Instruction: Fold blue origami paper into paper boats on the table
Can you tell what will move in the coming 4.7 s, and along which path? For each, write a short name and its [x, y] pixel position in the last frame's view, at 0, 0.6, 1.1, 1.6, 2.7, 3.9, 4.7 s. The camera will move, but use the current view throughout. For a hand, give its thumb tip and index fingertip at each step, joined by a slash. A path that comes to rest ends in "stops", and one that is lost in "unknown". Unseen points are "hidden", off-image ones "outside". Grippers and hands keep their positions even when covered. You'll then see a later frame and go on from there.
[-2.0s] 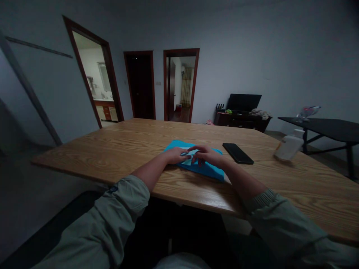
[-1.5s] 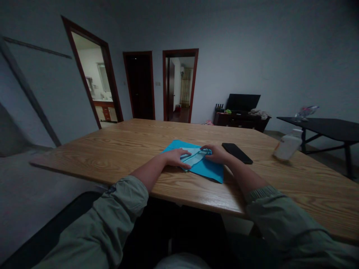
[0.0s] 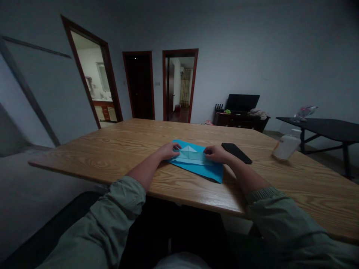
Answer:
light blue origami paper: [190, 155] [190, 156] [189, 156] [189, 155] [189, 137] [190, 153] [190, 153]
left hand: [180, 154]/[181, 150] [178, 150]/[173, 148] [177, 152]/[177, 149] [179, 156]/[177, 154] [195, 147]/[193, 142] [180, 158]/[181, 151] [175, 161]/[181, 153]
right hand: [206, 157]/[205, 156] [205, 160]/[207, 158] [205, 156]/[204, 154] [203, 157]/[203, 155] [194, 137]/[190, 133] [204, 152]/[206, 152] [209, 162]/[203, 157]

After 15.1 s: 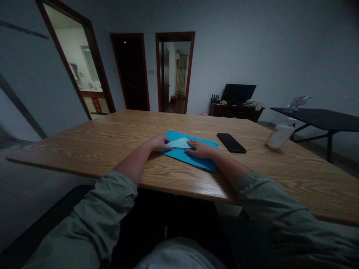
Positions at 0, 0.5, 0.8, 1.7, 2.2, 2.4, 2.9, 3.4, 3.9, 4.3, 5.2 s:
light blue origami paper: [182, 143] [182, 143] [182, 140] [183, 142] [183, 145] [183, 147] [184, 148] [184, 147] [184, 148] [185, 147] [186, 135]
left hand: [173, 149]/[171, 145] [173, 144]/[175, 141] [179, 139]/[181, 131] [174, 141]/[180, 134] [178, 149]/[181, 146] [178, 144]/[178, 142] [181, 147]/[180, 144] [182, 146]/[181, 142] [184, 151]/[184, 135] [183, 137]/[182, 123] [180, 135]/[179, 129]
right hand: [185, 151]/[187, 141] [186, 148]/[187, 140] [188, 141]/[187, 136] [194, 141]/[188, 133] [188, 151]/[185, 145] [190, 145]/[190, 148] [189, 146]/[187, 145] [186, 148]/[184, 144] [186, 144]/[189, 132] [187, 137]/[186, 133] [192, 133]/[191, 134]

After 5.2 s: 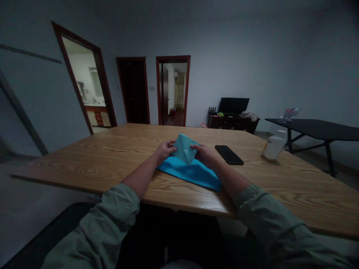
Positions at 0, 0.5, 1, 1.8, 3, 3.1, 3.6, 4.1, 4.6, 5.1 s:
left hand: [179, 149]/[179, 143] [175, 150]/[178, 148] [181, 143]/[184, 145] [183, 148]/[183, 150] [186, 148]/[186, 142] [185, 149]/[185, 142] [182, 150]/[183, 142] [181, 148]/[181, 140] [183, 153]/[181, 146] [182, 159]/[183, 154]
right hand: [190, 147]/[189, 148] [188, 152]/[187, 150] [185, 148]/[185, 148] [184, 149]/[187, 154] [187, 150]/[186, 141] [188, 150]/[185, 143] [191, 151]/[187, 142] [193, 151]/[187, 142] [188, 153]/[186, 148] [187, 155]/[187, 156]

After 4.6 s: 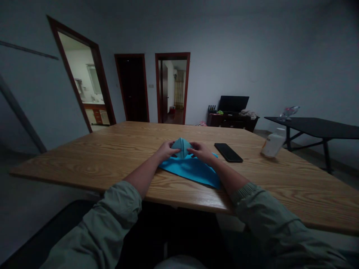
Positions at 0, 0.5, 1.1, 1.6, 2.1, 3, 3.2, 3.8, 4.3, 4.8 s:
light blue origami paper: [182, 148] [182, 151] [182, 151] [183, 153] [183, 157] stops
left hand: [182, 150]/[181, 144] [181, 156]/[182, 152] [183, 152]/[185, 148] [183, 152]/[180, 151] [179, 154]/[178, 153] [174, 151]/[176, 153] [177, 149]/[177, 151] [175, 142]/[176, 148] [175, 144]/[177, 150] unknown
right hand: [188, 150]/[185, 146] [186, 153]/[186, 153] [185, 152]/[183, 146] [185, 149]/[184, 147] [191, 151]/[189, 150] stops

